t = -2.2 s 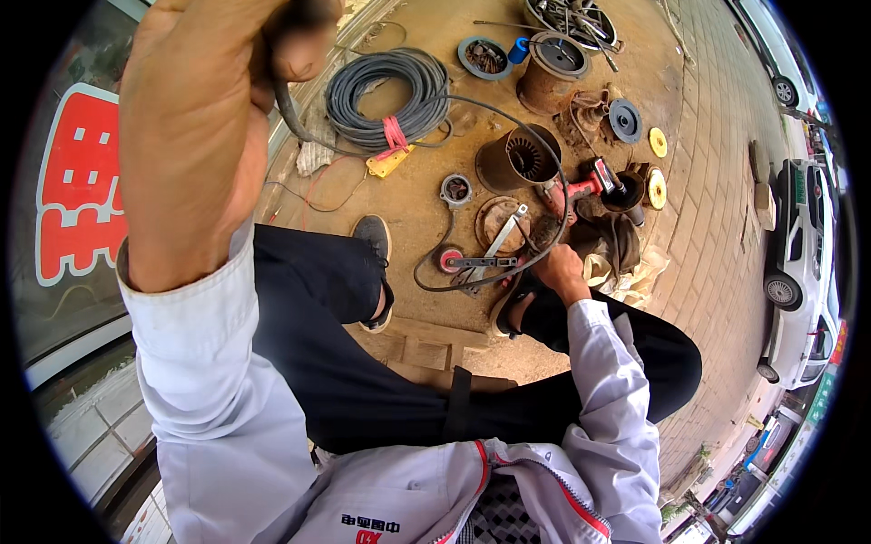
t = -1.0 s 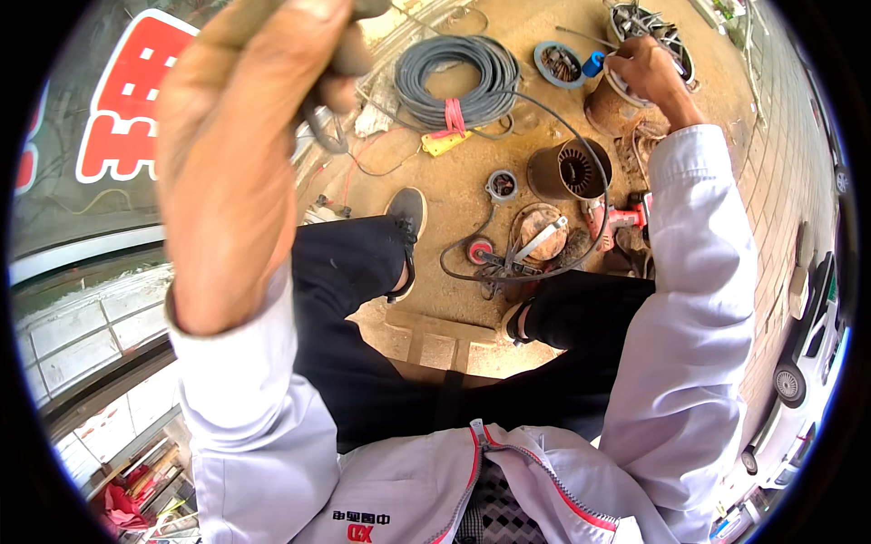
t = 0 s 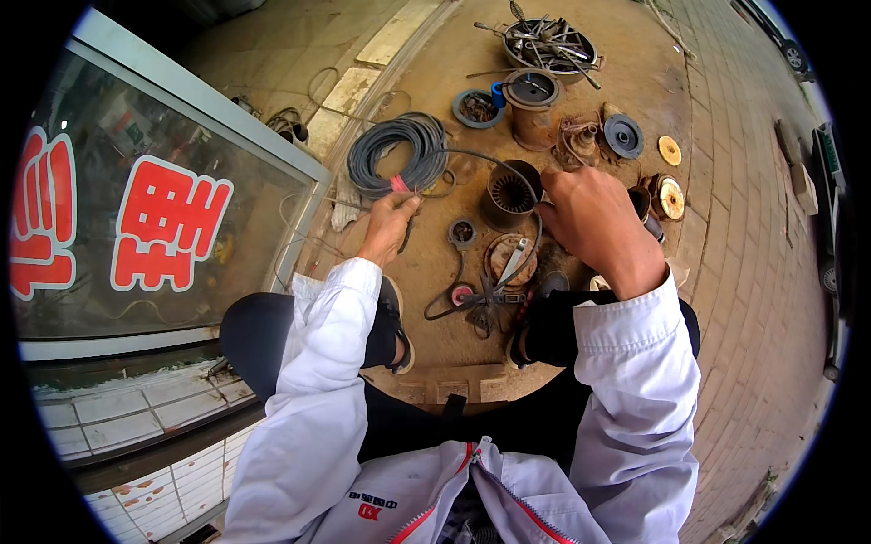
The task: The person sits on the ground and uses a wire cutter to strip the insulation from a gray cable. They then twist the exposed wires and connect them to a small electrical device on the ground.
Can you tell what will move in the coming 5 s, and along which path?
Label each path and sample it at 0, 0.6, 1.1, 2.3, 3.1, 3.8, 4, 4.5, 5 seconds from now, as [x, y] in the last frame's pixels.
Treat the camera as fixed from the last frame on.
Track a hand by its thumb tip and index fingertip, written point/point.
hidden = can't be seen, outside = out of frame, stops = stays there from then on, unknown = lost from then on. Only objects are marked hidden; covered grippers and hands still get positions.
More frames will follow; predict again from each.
dark corded soldering iron: [406, 218] [365, 94] hidden hidden hidden hidden hidden hidden hidden
left hand: [414, 199]/[417, 199] [360, 76]/[364, 81] unknown
right hand: [546, 209]/[558, 199] [565, 225]/[566, 197] [556, 221]/[550, 177] [556, 224]/[552, 186] [562, 235]/[564, 208] [554, 236]/[557, 209] stops

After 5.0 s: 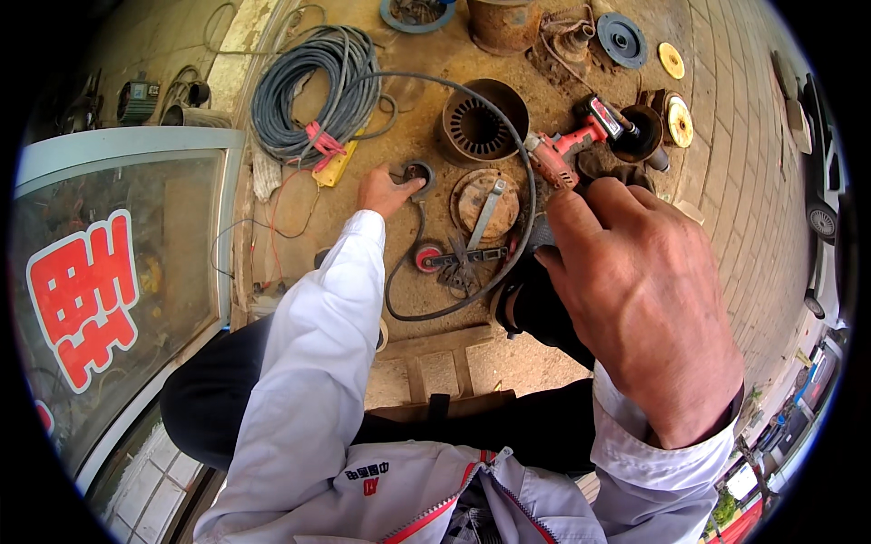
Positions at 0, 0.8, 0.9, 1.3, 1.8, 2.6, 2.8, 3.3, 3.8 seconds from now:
gray insulation tester: [272, 292] [272, 292] [272, 292] [272, 292] [272, 292] [272, 292] [279, 311] [298, 331] [298, 338]
left hand: [411, 176]/[400, 171] [389, 172]/[383, 172] [389, 169]/[384, 172] [378, 179]/[371, 180] [134, 173]/[133, 165] [335, 350]/[326, 347] [309, 328]/[260, 320] [328, 345]/[274, 332] [270, 282]/[262, 290]
right hand: [574, 258]/[585, 220] [577, 253]/[565, 175] [577, 251]/[565, 177] [566, 241]/[575, 201] [550, 213]/[571, 192] [571, 211]/[566, 182] [566, 208]/[561, 175] [562, 212]/[560, 182] [564, 227]/[556, 198]

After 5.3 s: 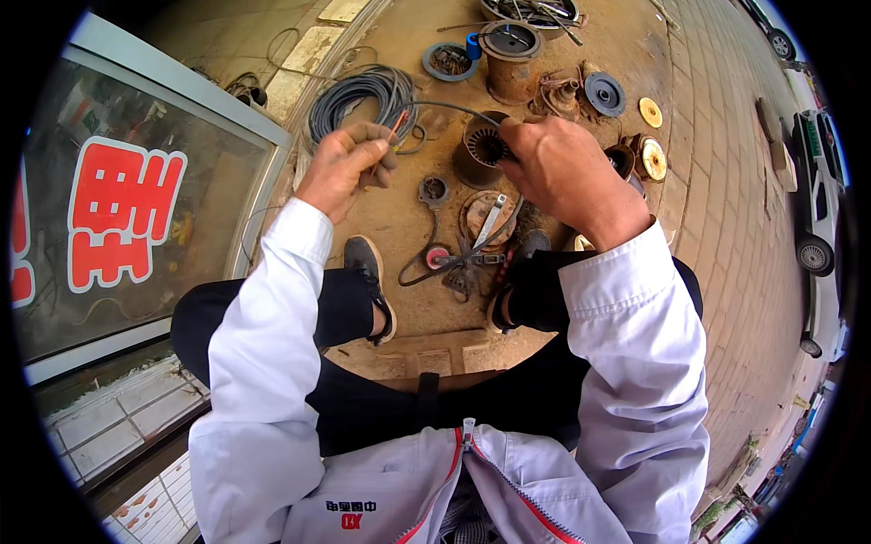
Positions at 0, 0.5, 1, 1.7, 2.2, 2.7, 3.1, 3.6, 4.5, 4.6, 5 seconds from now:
red test lead: [396, 126] [414, 130] [318, 221] [332, 219] [350, 229] [349, 232] [345, 230] stops
left hand: [383, 136]/[390, 138] [377, 148]/[393, 148] [424, 174]/[441, 173] [473, 185]/[480, 183] [443, 201]/[444, 197] [462, 198]/[457, 190] [442, 193]/[437, 186] [429, 192]/[433, 193] [428, 196]/[432, 198] stops
right hand: [509, 165]/[516, 144] [481, 138]/[491, 137] [455, 217]/[448, 208] [475, 205]/[488, 198] [465, 161]/[470, 158] [463, 166]/[466, 161] [458, 180]/[464, 179] [449, 199]/[449, 206] [464, 203]/[464, 198] [465, 202]/[466, 197] [440, 180]/[441, 181]

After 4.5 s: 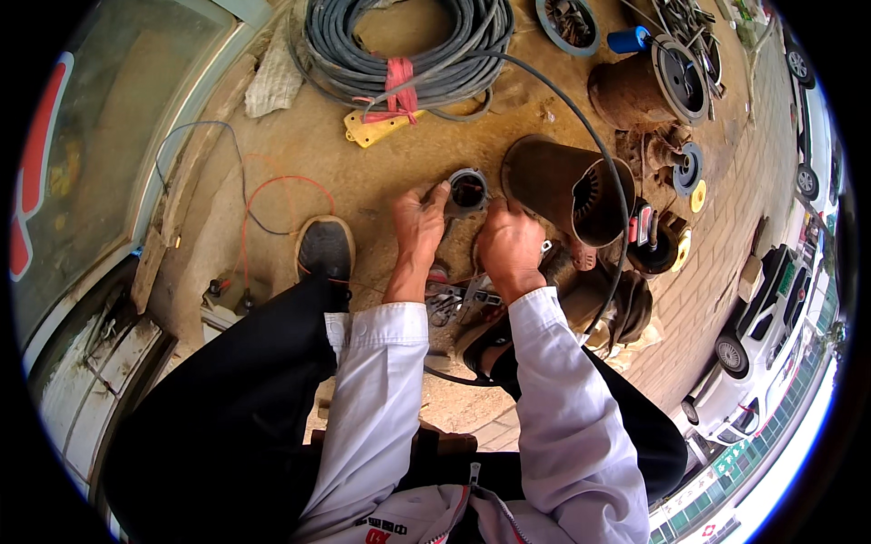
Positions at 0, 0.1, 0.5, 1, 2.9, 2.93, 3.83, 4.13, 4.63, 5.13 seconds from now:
left hand: [446, 184]/[448, 185] [442, 185]/[443, 187] [442, 187]/[443, 190] [439, 185]/[440, 189] [396, 111]/[402, 100] [397, 111]/[403, 100] [402, 117]/[405, 106] stops
right hand: [493, 222]/[497, 214] [497, 223]/[500, 215] [482, 184]/[480, 180] [503, 193]/[505, 188] [429, 133]/[424, 116] [429, 133]/[425, 115] [425, 125]/[420, 109] [429, 133]/[426, 123] [426, 134]/[421, 120] [421, 135]/[420, 121]

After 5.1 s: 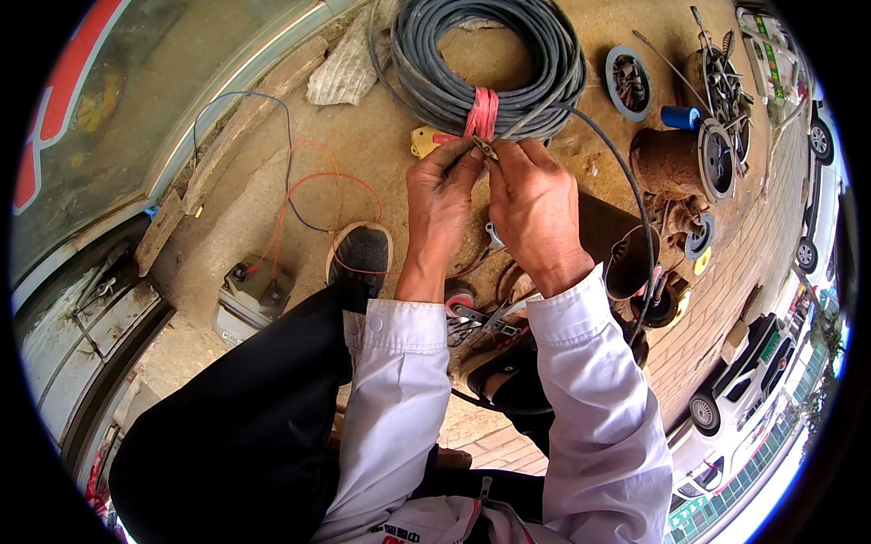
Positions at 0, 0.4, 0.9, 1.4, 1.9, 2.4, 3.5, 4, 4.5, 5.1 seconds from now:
black test lead: [279, 99] [279, 99] [279, 99] [279, 99] [279, 99] [279, 99] [282, 106] [290, 93] [291, 168] [179, 289]
left hand: [479, 153]/[482, 140] [491, 163]/[479, 133] [530, 145]/[528, 126] unknown
right hand: [498, 171]/[501, 158] [520, 146]/[526, 141] [597, 204]/[616, 171] [700, 405]/[717, 375] [690, 382]/[698, 358] [686, 400]/[698, 377] [680, 406]/[691, 385] [676, 418]/[690, 392] [673, 418]/[687, 393] [253, 383]/[271, 336]

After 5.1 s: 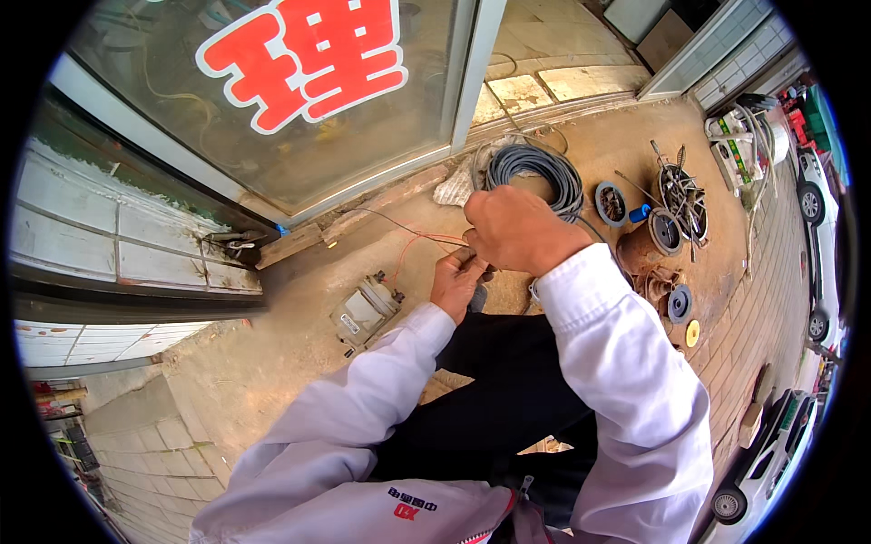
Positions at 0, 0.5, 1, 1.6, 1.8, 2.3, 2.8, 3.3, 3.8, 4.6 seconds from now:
black test lead: [406, 228] [380, 236] [409, 237] [427, 255] [431, 249] [435, 233] [435, 229] [446, 233] [443, 186] [430, 118]
left hand: [484, 254]/[488, 255] [486, 286]/[489, 283] [423, 284]/[413, 262] [433, 283]/[435, 269] [395, 264]/[394, 251] [386, 265]/[388, 253] [361, 211]/[364, 216] [334, 224]/[326, 211] [416, 231]/[418, 240] [447, 137]/[455, 142]
right hand: [477, 236]/[488, 224] [443, 254]/[449, 254] [461, 270]/[458, 265] [481, 261]/[481, 256] [488, 248]/[489, 249] [498, 240]/[505, 247] [504, 230]/[510, 231] [501, 222]/[502, 218] [503, 185]/[503, 188] [520, 169]/[533, 170]

